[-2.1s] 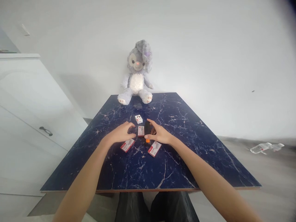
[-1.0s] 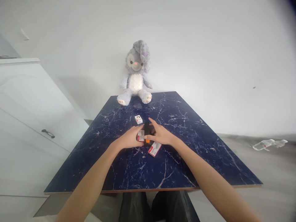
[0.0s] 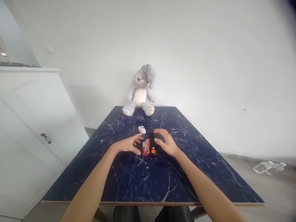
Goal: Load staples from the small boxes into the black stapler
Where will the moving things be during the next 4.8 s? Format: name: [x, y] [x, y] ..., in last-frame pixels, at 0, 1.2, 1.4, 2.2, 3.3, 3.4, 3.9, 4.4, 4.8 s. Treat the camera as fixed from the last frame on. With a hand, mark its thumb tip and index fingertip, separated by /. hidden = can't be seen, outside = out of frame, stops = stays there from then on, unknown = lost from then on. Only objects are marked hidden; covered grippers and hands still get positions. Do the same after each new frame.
black stapler with orange tip: [152, 144] [154, 143] [154, 143] [154, 143] [154, 144] [155, 143] [180, 140] [196, 133] [195, 132]
red and white staple box: [146, 146] [146, 146] [146, 146] [146, 146] [147, 145] [147, 145] [172, 140] [190, 132] [188, 132]
red and white staple box: [146, 153] [146, 153] [146, 153] [146, 153] [147, 151] [148, 150] [173, 145] [192, 136] [191, 136]
red and white staple box: [146, 155] [146, 155] [146, 155] [146, 155] [147, 153] [148, 152] [173, 147] [193, 138] [191, 139]
small white patterned box: [142, 129] [143, 128] [144, 132] [145, 137] [146, 136] [147, 136] [170, 134] [185, 127] [183, 127]
left hand: [140, 155]/[144, 133] [142, 131]/[140, 125] [144, 131]/[144, 129] [144, 136]/[148, 134] [148, 156]/[143, 131] [149, 155]/[145, 131] [175, 150]/[172, 130] [193, 140]/[186, 125] [133, 129]/[131, 130]
right hand: [155, 139]/[153, 133] [159, 131]/[154, 139] [159, 132]/[153, 139] [158, 133]/[155, 141] [162, 145]/[159, 145] [162, 148]/[160, 148] [181, 153]/[184, 150] [202, 142]/[201, 136] [181, 137]/[180, 140]

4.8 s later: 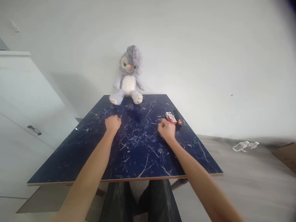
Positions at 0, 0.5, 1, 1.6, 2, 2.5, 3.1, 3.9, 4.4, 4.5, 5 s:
black stapler with orange tip: [178, 120] [178, 120] [178, 120] [178, 120] [178, 120] [178, 120] [178, 120] [178, 120] [178, 120] [178, 120] [166, 118]
left hand: [117, 119]/[116, 120] [130, 120]/[128, 123] [131, 120]/[129, 125] [131, 121]/[129, 125] [131, 120]/[130, 124] [131, 121]/[129, 125] stops
right hand: [162, 124]/[162, 127] [140, 118]/[141, 119] [138, 119]/[140, 121] [136, 119]/[139, 122] [136, 119]/[138, 122] [133, 122]/[134, 125] [133, 122]/[134, 125] [133, 122]/[134, 125] [133, 121]/[134, 125] [135, 118]/[136, 121] [176, 115]/[182, 113]

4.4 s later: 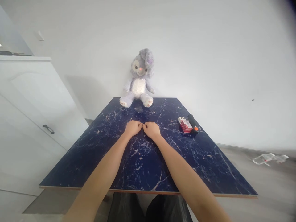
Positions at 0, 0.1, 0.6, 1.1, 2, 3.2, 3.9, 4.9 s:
black stapler with orange tip: [193, 125] [193, 125] [180, 122] [168, 120] [117, 122] [117, 125] [121, 123] [121, 123]
red and white staple box: [186, 125] [186, 125] [185, 124] [163, 125] [108, 124] [100, 122] [100, 122] [135, 123]
red and white staple box: [186, 129] [186, 129] [184, 128] [164, 130] hidden [106, 127] stops
red and white staple box: [186, 131] [186, 131] [184, 130] [164, 132] hidden [106, 131] stops
small white patterned box: [181, 120] [181, 120] [182, 120] [160, 120] [114, 120] stops
left hand: [142, 124]/[139, 129] [142, 124]/[139, 129] [142, 124]/[138, 130] [141, 121]/[138, 127] [109, 124]/[109, 120] [103, 124]/[100, 119] [100, 126]/[98, 119] [134, 127]/[135, 121]
right hand: [144, 125]/[145, 128] [147, 122]/[148, 124] [193, 120]/[199, 119] [169, 121]/[169, 120] [120, 122]/[122, 114] [132, 125]/[130, 123] [136, 126]/[135, 124] [148, 125]/[150, 126]

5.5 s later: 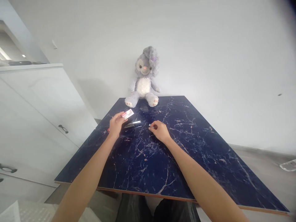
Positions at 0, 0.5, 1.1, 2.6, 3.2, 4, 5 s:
red and white staple box: [128, 114] [140, 124] [141, 126] [145, 129] [145, 129] [141, 127] hidden
left hand: [126, 117]/[125, 113] [136, 124]/[136, 121] [138, 126]/[138, 124] [142, 132]/[143, 127] [143, 132]/[143, 126] [141, 129]/[141, 125] [115, 122]/[119, 120]
right hand: [151, 128]/[152, 128] [153, 125]/[150, 125] [149, 126]/[146, 125] [150, 124]/[149, 123] [151, 123]/[149, 123] [148, 126]/[148, 121] [146, 123]/[157, 114]

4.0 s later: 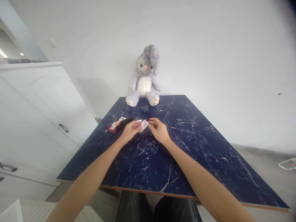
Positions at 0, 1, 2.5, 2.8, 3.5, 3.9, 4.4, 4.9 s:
black stapler with orange tip: [126, 123] [126, 123] [133, 125] [127, 121] [124, 123] [124, 124] [124, 125] [123, 126]
red and white staple box: [143, 126] hidden [126, 122] [125, 126] [130, 126] [134, 122] [132, 122] [131, 125]
red and white staple box: [113, 126] [113, 126] [113, 126] [113, 126] [128, 131] [126, 134] [129, 128] [125, 137]
left hand: [143, 128]/[142, 124] [117, 121]/[120, 119] [124, 126]/[123, 123] [122, 126]/[123, 124] [123, 127]/[122, 123] [119, 123]/[119, 120] [117, 123]/[118, 122] [116, 123]/[120, 121]
right hand: [150, 125]/[149, 120] [148, 122]/[158, 113] [139, 126]/[139, 118] [134, 127]/[133, 127] [130, 133]/[130, 133] [128, 137]/[127, 134] [131, 127]/[134, 120] [128, 131]/[128, 127]

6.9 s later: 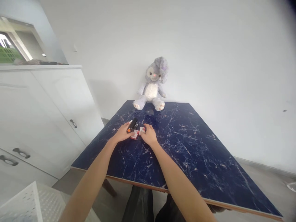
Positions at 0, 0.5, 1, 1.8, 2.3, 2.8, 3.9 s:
black stapler with orange tip: [132, 126] [161, 133] [161, 138] [164, 138] [165, 138] [164, 138] [162, 136]
red and white staple box: [142, 131] [166, 150] stops
red and white staple box: [135, 134] [147, 146] stops
small white patterned box: [130, 122] [145, 126] [163, 132] stops
left hand: [134, 133]/[134, 124] [159, 140]/[165, 129] [157, 143]/[160, 133] [156, 142]/[158, 136] [155, 136]/[157, 135] [155, 137]/[158, 129] [154, 136]/[155, 130]
right hand: [143, 131]/[144, 124] [168, 134]/[168, 135] [170, 137]/[163, 132] [174, 138]/[170, 130] [172, 143]/[172, 141] [171, 143]/[170, 141] [170, 142]/[173, 140]

